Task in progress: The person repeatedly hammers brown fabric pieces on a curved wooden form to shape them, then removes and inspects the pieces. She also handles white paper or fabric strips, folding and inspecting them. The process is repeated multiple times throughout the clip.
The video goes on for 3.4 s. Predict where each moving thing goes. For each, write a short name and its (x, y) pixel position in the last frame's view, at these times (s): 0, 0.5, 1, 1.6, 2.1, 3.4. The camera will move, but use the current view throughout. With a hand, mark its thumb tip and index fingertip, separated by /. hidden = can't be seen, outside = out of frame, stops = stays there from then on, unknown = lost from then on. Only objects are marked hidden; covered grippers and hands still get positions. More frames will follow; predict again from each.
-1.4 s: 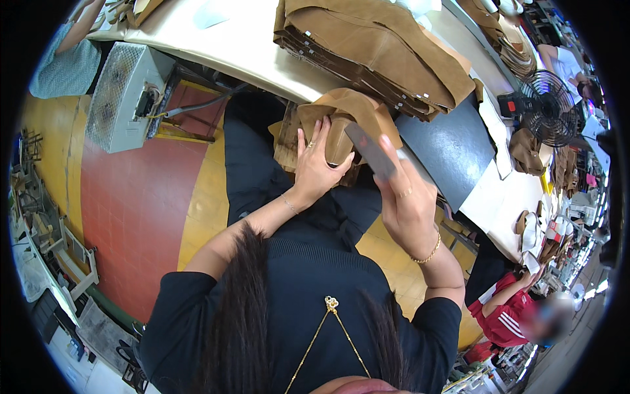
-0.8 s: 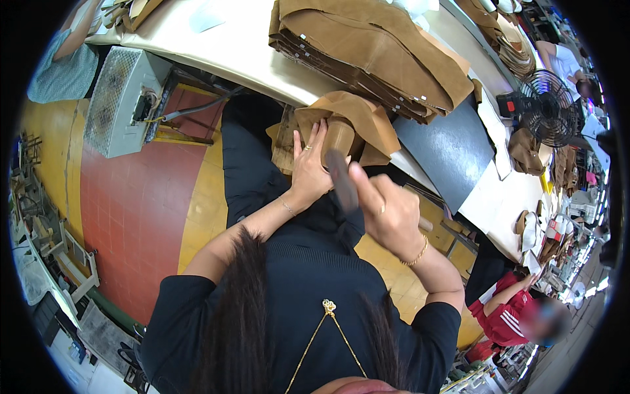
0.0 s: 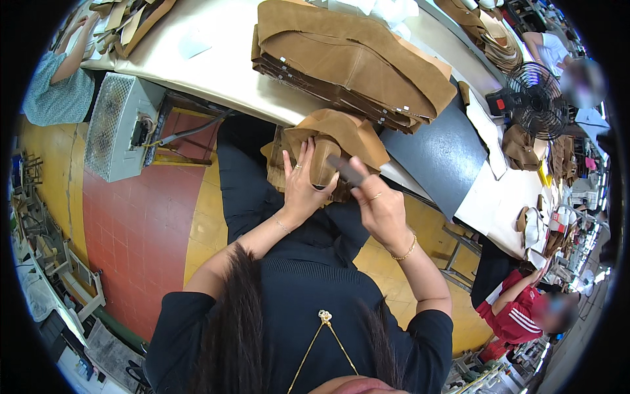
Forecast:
hammer with wooden handle: (349, 172) (350, 134) (329, 162) (322, 200) (388, 176) (452, 197)
left hand: (336, 178)/(311, 141) (336, 177)/(309, 138) (337, 180)/(312, 140) (338, 177)/(309, 140) (333, 183)/(306, 142) (314, 169)/(310, 141)
right hand: (352, 190)/(351, 158) (361, 157)/(356, 123) (352, 180)/(333, 148) (342, 208)/(323, 184) (386, 178)/(396, 151) (319, 190)/(335, 156)

